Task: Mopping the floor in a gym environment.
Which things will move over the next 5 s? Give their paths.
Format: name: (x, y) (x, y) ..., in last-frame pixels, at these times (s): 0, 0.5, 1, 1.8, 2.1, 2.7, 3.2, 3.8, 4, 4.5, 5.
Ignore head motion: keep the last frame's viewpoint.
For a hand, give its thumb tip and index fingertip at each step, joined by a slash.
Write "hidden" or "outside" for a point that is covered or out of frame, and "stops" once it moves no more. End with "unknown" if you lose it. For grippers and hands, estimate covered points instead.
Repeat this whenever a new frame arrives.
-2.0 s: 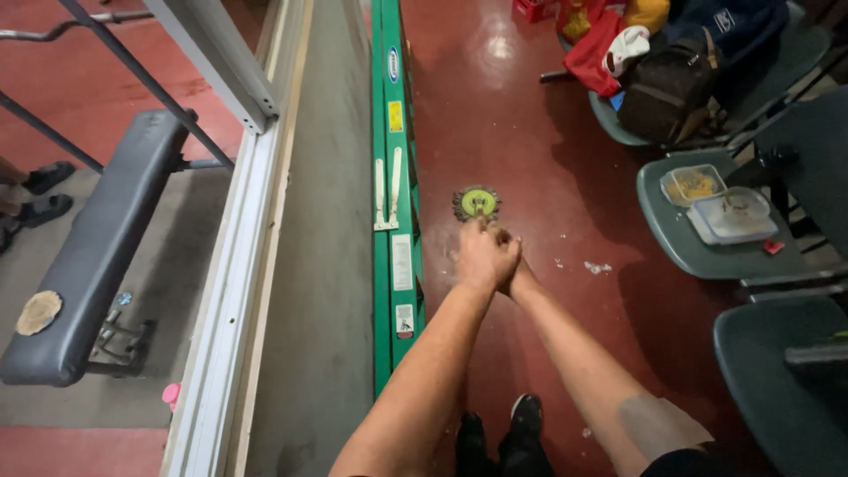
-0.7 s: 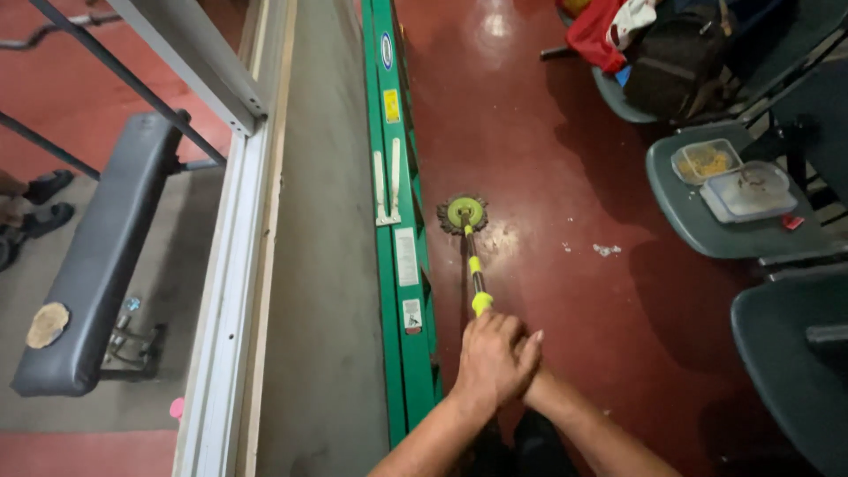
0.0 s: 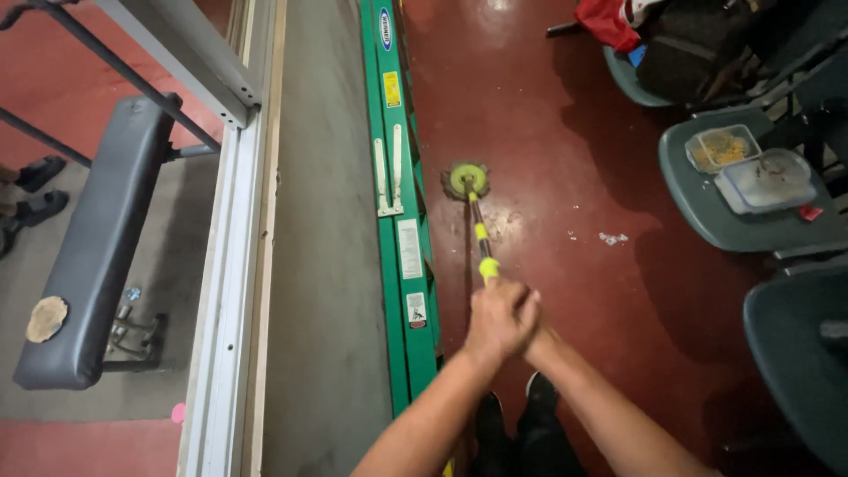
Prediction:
spin mop with round lime-green head: (481, 233) (485, 184) (509, 147) (501, 108) (482, 95) (470, 104) (486, 108) (506, 115) (515, 119) (532, 108) (548, 112)
left hand: (534, 294)/(523, 295) (524, 227)/(518, 231) (552, 175)/(544, 179) (539, 124)/(531, 131) (528, 98)/(517, 107) (519, 124)/(508, 132) (536, 127)/(527, 132) (549, 151)/(545, 151) (558, 149)/(552, 152) (573, 143)/(565, 146) (588, 148)/(584, 150)
right hand: (485, 305)/(481, 299) (482, 261)/(492, 254) (499, 223)/(502, 215) (499, 175)/(507, 175) (489, 165)/(493, 169) (482, 184)/(487, 175) (489, 171)/(489, 164) (512, 198)/(519, 194) (519, 197)/(526, 198) (528, 190)/(536, 193) (544, 201)/(551, 204)

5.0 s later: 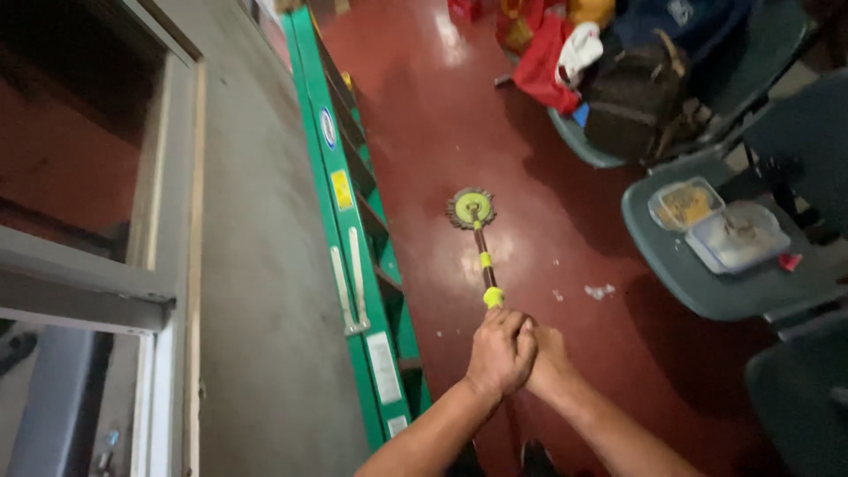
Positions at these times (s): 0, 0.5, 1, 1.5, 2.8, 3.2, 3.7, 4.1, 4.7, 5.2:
spin mop with round lime-green head: (485, 261) (498, 240) (460, 197) (432, 169) (444, 169) (458, 158) (472, 151) (483, 158) (505, 128) (532, 86)
left hand: (526, 328)/(524, 325) (547, 288)/(539, 286) (501, 237)/(497, 235) (467, 203)/(466, 200) (462, 215)/(464, 208) (477, 199)/(478, 197) (492, 200)/(492, 198) (502, 201)/(498, 200) (528, 163)/(526, 163) (563, 101)/(558, 103)
right hand: (503, 343)/(512, 340) (508, 306)/(518, 300) (472, 268)/(479, 261) (442, 239)/(447, 246) (458, 235)/(465, 230) (473, 226)/(479, 225) (485, 225)/(493, 226) (497, 236)/(502, 238) (506, 209)/(512, 206) (536, 161)/(533, 166)

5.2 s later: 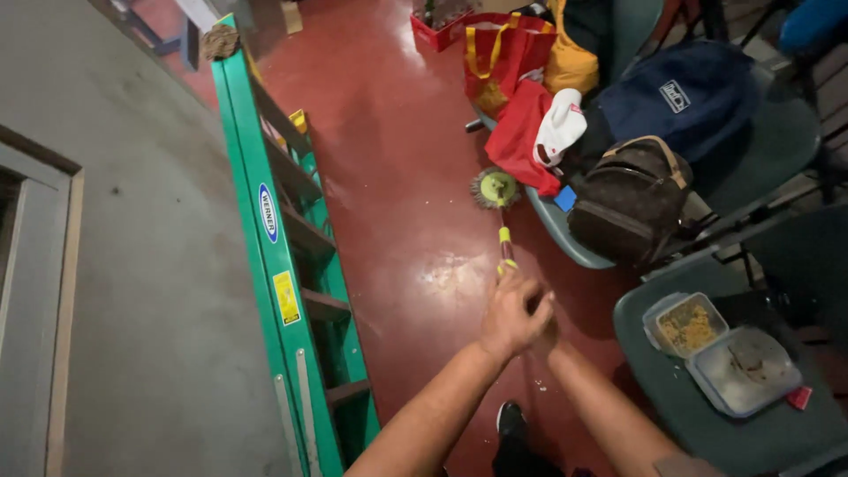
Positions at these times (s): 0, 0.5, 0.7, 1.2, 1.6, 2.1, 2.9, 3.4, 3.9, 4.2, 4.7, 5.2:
spin mop with round lime-green head: (505, 235) (508, 266) (503, 318) (497, 388) (527, 316) (541, 297) (534, 449) (540, 366) (534, 279) (504, 243) (451, 200) (421, 169)
left hand: (548, 299)/(541, 295) (557, 372)/(547, 335) (571, 455)/(553, 391) outside (606, 419)/(590, 391) (625, 407)/(605, 391) outside outside (624, 346)/(602, 341) (579, 298)/(561, 299) (511, 243)/(497, 246) (476, 197)/(461, 199)
right hand: (512, 312)/(508, 311) (502, 352)/(497, 331) (510, 406)/(502, 373) (500, 462)/(503, 434) (538, 374)/(534, 342) (545, 380)/(541, 356) outside (544, 441)/(538, 409) (539, 348)/(525, 324) (518, 319)/(503, 296) (464, 258)/(452, 245) (444, 222)/(433, 212)

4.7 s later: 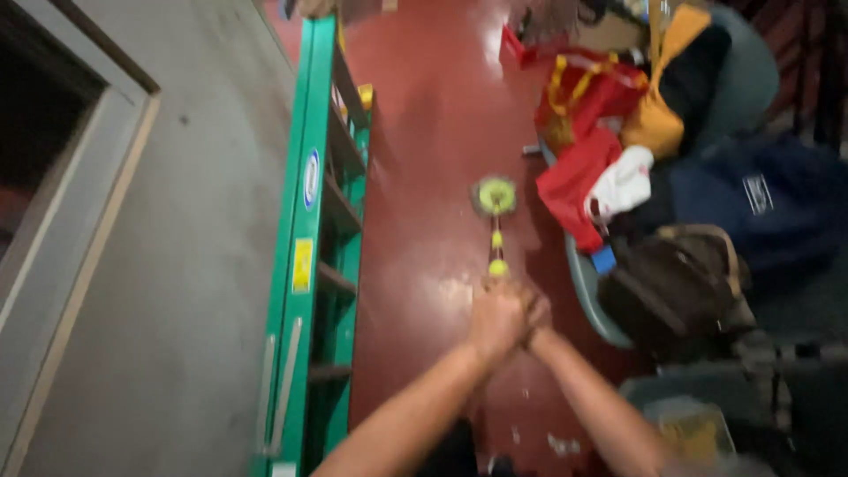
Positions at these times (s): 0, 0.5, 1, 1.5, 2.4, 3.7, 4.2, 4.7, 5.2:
spin mop with round lime-green head: (497, 240) (476, 199) (478, 183) (496, 124) (500, 88) (481, 59) (485, 82) (478, 56) (476, 66)
left hand: (545, 308)/(530, 305) (524, 249)/(509, 246) (523, 237)/(511, 232) (542, 159)/(530, 160) (538, 119)/(526, 119) (519, 80)/(510, 83) (531, 91)/(519, 90) (521, 78)/(512, 74) (511, 97)/(503, 100)
right hand: (490, 298)/(482, 282) (481, 255)/(474, 241) (480, 247)/(473, 232) (492, 184)/(485, 174) (490, 153)/(483, 140) (481, 113)/(473, 104) (480, 150)/(475, 146) (480, 114)/(470, 111) (476, 125)/(476, 110)

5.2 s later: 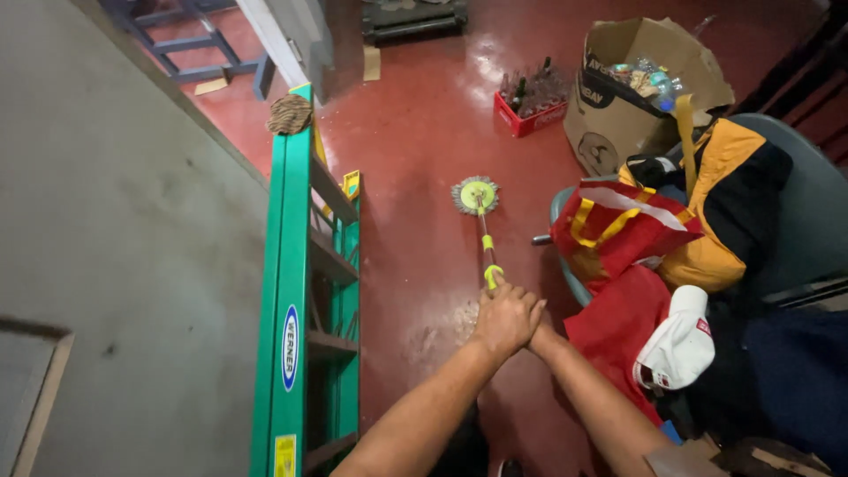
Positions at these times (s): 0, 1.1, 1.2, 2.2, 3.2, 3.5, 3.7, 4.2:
spin mop with round lime-green head: (486, 242) (458, 446) (449, 472) (463, 299) (403, 161) (392, 157) (392, 181) (402, 287)
left hand: (542, 306)/(529, 304) outside outside (521, 367)/(508, 361) (430, 201)/(425, 202) (418, 198)/(413, 199) (422, 228)/(415, 228) (444, 363)/(435, 355)
right hand: (492, 306)/(489, 283) outside outside (462, 360)/(455, 343) (407, 225)/(402, 212) (395, 223)/(392, 205) (396, 253)/(393, 229) (411, 360)/(404, 339)

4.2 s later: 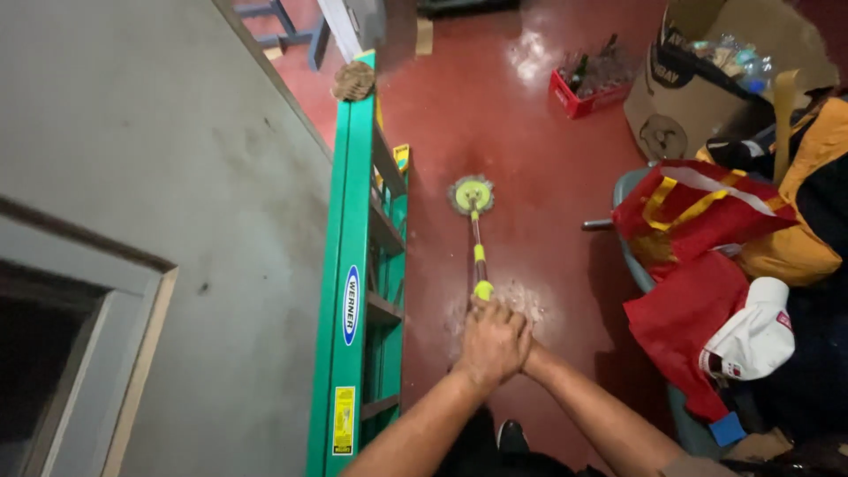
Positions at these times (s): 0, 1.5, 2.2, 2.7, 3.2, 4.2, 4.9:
spin mop with round lime-green head: (478, 253) (429, 241) (433, 134) (426, 86) (418, 117) (393, 275) (400, 249)
left hand: (528, 327)/(517, 320) (462, 299)/(451, 291) (460, 157)/(450, 160) (442, 109)/(436, 114) (441, 148)/(435, 152) (412, 329)/(402, 328) (426, 286)/(416, 286)
right hand: (478, 327)/(471, 307) (426, 301)/(418, 286) (431, 183)/(426, 169) (424, 151)/(420, 144) (444, 175)/(438, 165) (408, 339)/(404, 321) (417, 307)/(411, 295)

